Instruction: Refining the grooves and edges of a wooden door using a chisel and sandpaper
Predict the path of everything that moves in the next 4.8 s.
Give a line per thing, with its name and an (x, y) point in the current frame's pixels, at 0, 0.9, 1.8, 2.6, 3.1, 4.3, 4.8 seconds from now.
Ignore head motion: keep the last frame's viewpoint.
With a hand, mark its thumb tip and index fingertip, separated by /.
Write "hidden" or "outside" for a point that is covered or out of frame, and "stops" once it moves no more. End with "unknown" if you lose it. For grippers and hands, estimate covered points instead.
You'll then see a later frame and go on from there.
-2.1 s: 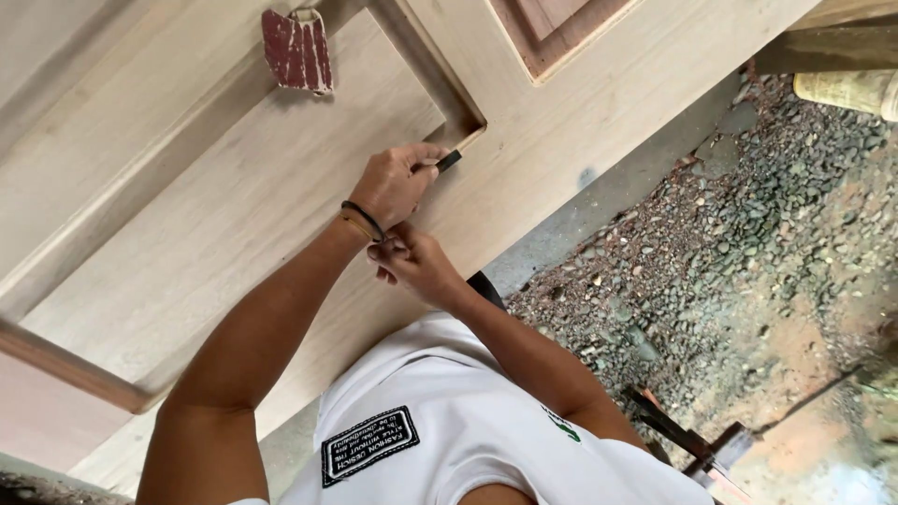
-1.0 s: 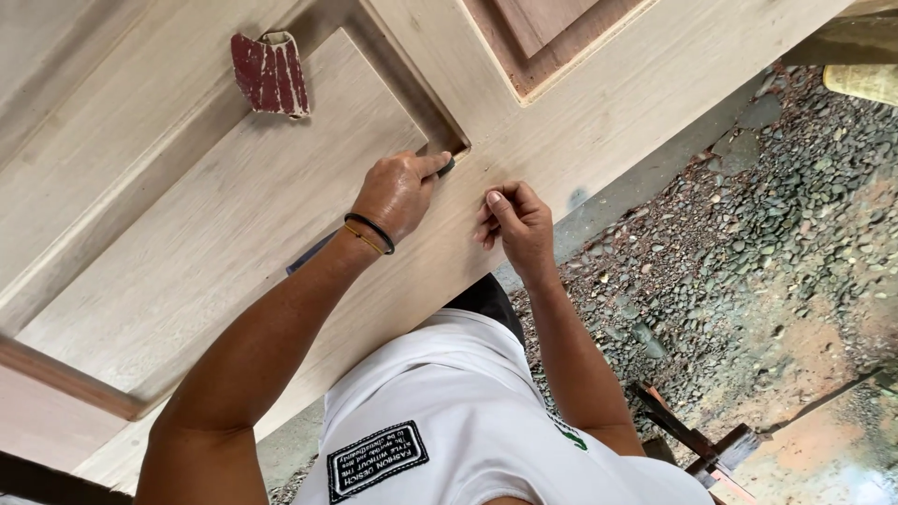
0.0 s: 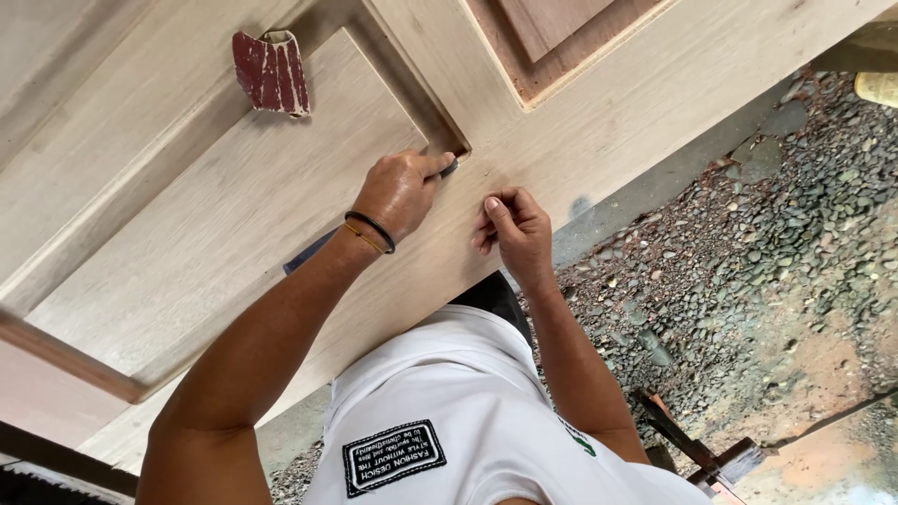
chisel with dark blue handle: (370, 217) (385, 210) (548, 190) (492, 217) (412, 253) (392, 209) (399, 202)
left hand: (437, 176)/(453, 159) (449, 167)/(463, 148) (464, 195)/(456, 153) (236, 350)/(234, 342) (361, 289)/(356, 284) (431, 271)/(369, 247) (433, 270)/(369, 245)
right hand: (493, 199)/(487, 200) (492, 202)/(485, 202) (534, 243)/(541, 189) (506, 251)/(482, 205) (444, 284)/(419, 248) (394, 227)/(376, 215) (399, 215)/(377, 209)

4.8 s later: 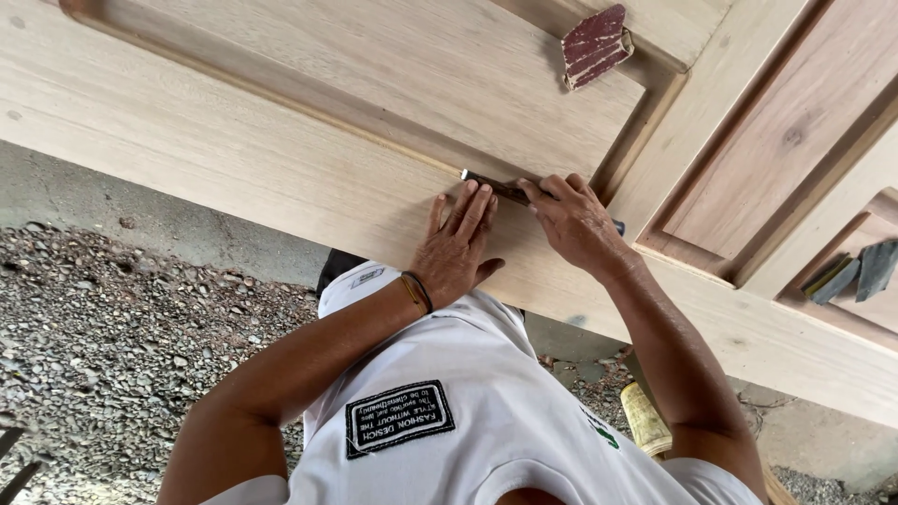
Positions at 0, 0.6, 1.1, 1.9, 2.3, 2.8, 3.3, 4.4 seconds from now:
chisel with dark blue handle: (542, 202) (524, 195) (505, 188) (491, 184) (464, 174) (484, 150) (475, 76) (468, 75)
left hand: (499, 261)/(495, 199) (488, 261)/(480, 194) (476, 258)/(462, 189) (436, 245)/(415, 181) (406, 230)/(373, 168) (450, 246)/(452, 202) (429, 128)/(425, 148) (432, 132)/(430, 131)
right hand: (530, 208)/(520, 186) (514, 203)/(503, 183) (495, 197)/(484, 174) (484, 193)/(469, 170) (458, 182)/(443, 161) (469, 160)/(466, 128) (465, 131)/(445, 93) (434, 104)/(439, 106)

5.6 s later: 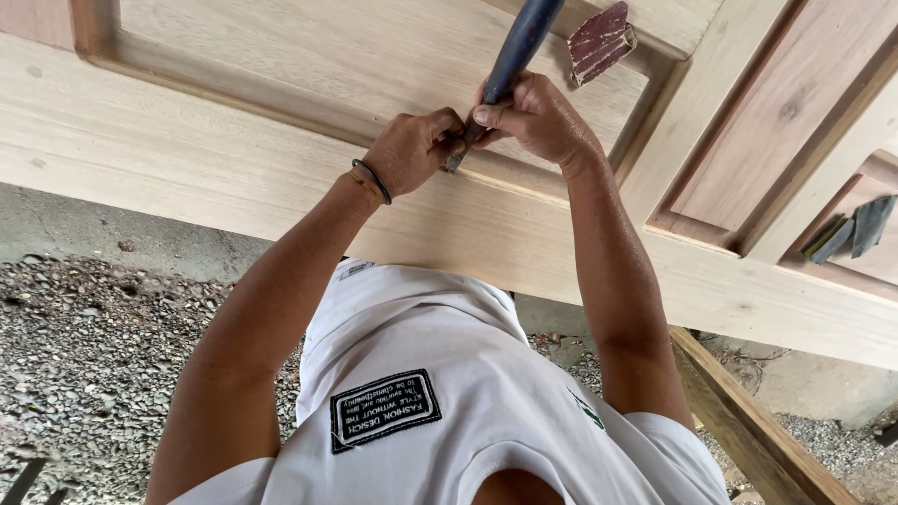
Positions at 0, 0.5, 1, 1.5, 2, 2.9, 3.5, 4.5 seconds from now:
chisel with dark blue handle: (498, 84) (524, 78) (507, 89) (527, 94) (518, 93) (632, 130) (659, 148) (699, 151)
left hand: (458, 143)/(456, 138) (469, 140)/(469, 147) (462, 149)/(461, 144) (478, 148)/(474, 148) (478, 148)/(478, 147) (542, 204)/(547, 180) (607, 198)/(602, 190) (612, 209)/(605, 203)
right hand: (474, 114)/(474, 115) (494, 114)/(494, 109) (481, 120)/(484, 119) (502, 122)/(502, 122) (499, 119)/(498, 104) (602, 149)/(607, 145) (647, 165)/(666, 151) (681, 165)/(702, 159)

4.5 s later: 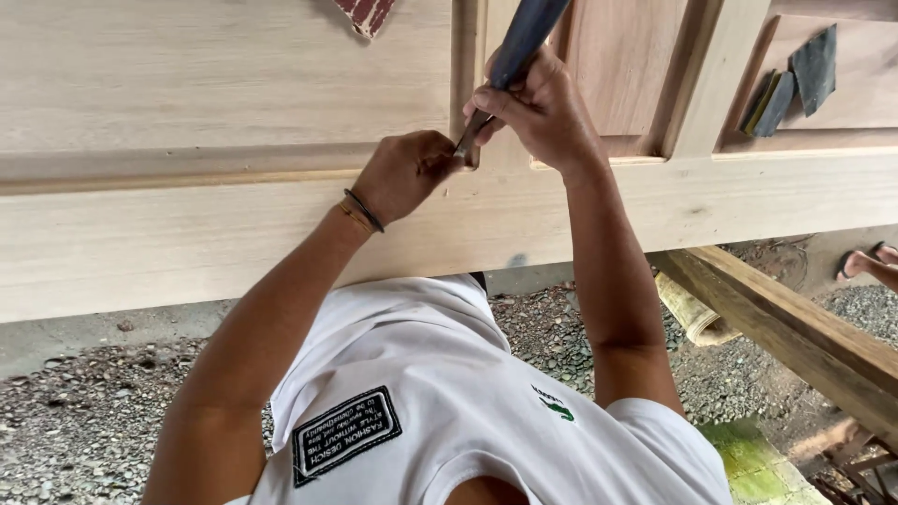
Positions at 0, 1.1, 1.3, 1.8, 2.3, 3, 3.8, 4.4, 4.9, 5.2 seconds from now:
chisel with dark blue handle: (508, 67) (394, 74) (391, 75) (392, 69) (380, 70) (364, 70) (348, 73) (347, 75) (316, 78) (323, 82)
left hand: (459, 164)/(449, 160) (372, 160)/(376, 163) (371, 158)/(375, 163) (379, 157)/(377, 155) (375, 159)/(373, 165) (355, 161)/(355, 163) (348, 157)/(345, 165) (341, 164)/(343, 172) (322, 215)/(311, 222) (328, 163)/(328, 177)
right hand: (477, 94)/(497, 78) (363, 107)/(383, 94) (361, 104)/(379, 92) (363, 101)/(374, 87) (351, 103)/(359, 91) (336, 105)/(347, 92) (320, 104)/(331, 92) (318, 117)/(327, 113) (298, 109)/(309, 100) (293, 112)/(301, 108)

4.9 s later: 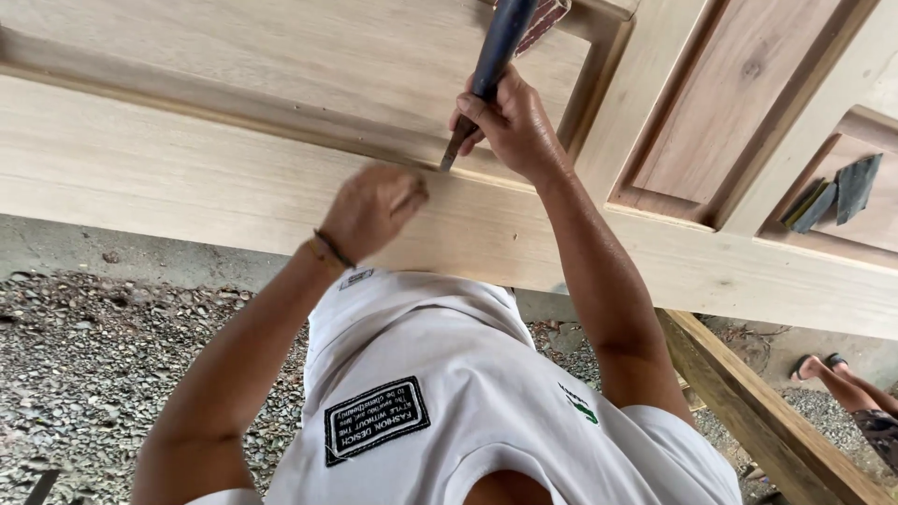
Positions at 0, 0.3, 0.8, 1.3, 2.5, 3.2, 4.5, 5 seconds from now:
chisel with dark blue handle: (487, 77) (481, 81) (652, 84) (645, 152) outside outside outside outside
left hand: (430, 198)/(415, 201) (447, 153)/(441, 165) (507, 250)/(517, 196) (77, 95)/(33, 61) outside outside outside outside
right hand: (460, 99)/(472, 94) (455, 101)/(463, 99) (608, 96)/(613, 94) (620, 155)/(618, 149) (231, 1)/outside outside outside outside

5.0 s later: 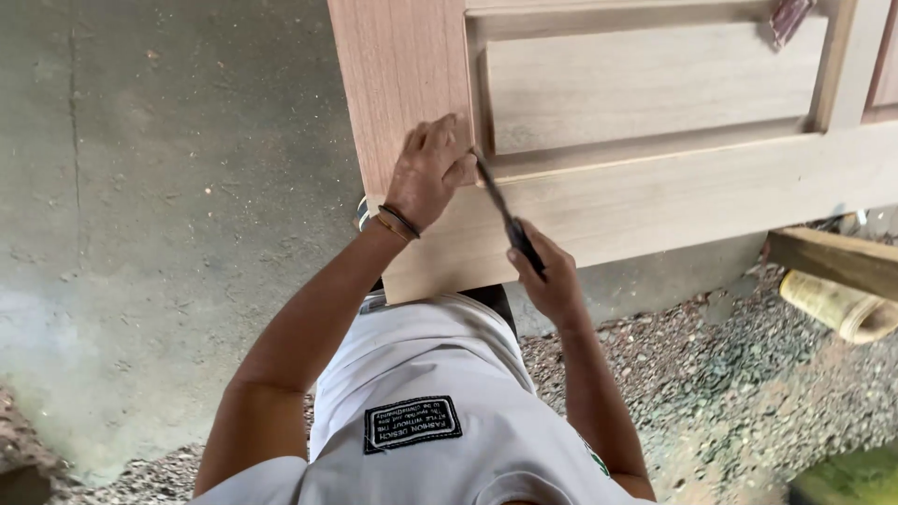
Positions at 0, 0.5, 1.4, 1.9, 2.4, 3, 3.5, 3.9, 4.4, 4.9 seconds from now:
chisel with dark blue handle: (512, 224) (498, 197) (487, 159) (482, 151) (479, 141) (476, 138) (479, 166) (480, 157) (477, 160) (515, 191)
left hand: (468, 165)/(467, 136) (507, 192)/(491, 146) (497, 145)/(486, 103) (494, 138)/(486, 96) (490, 128)/(484, 86) (488, 128)/(483, 86) (486, 160)/(484, 118) (487, 152)/(483, 110) (487, 151)/(484, 109) (490, 128)/(483, 83)
right hand: (514, 252)/(516, 220) (495, 235)/(511, 204) (484, 194)/(498, 162) (482, 184)/(493, 154) (481, 177)/(490, 143) (478, 177)/(487, 142) (473, 203)/(489, 173) (476, 195)/(490, 165) (475, 195)/(488, 165) (502, 223)/(524, 202)

